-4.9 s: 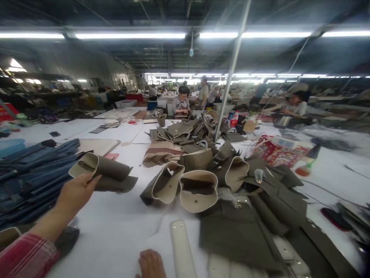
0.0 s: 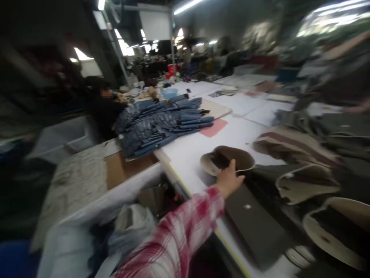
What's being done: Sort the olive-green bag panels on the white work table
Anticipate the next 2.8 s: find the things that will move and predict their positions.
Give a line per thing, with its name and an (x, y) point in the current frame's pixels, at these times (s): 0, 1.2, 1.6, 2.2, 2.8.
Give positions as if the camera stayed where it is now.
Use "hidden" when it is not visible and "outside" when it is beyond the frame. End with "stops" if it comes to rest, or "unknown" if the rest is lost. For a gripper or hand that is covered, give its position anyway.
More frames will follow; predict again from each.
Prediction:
olive-green bag with beige lining: (228, 161) (216, 167) stops

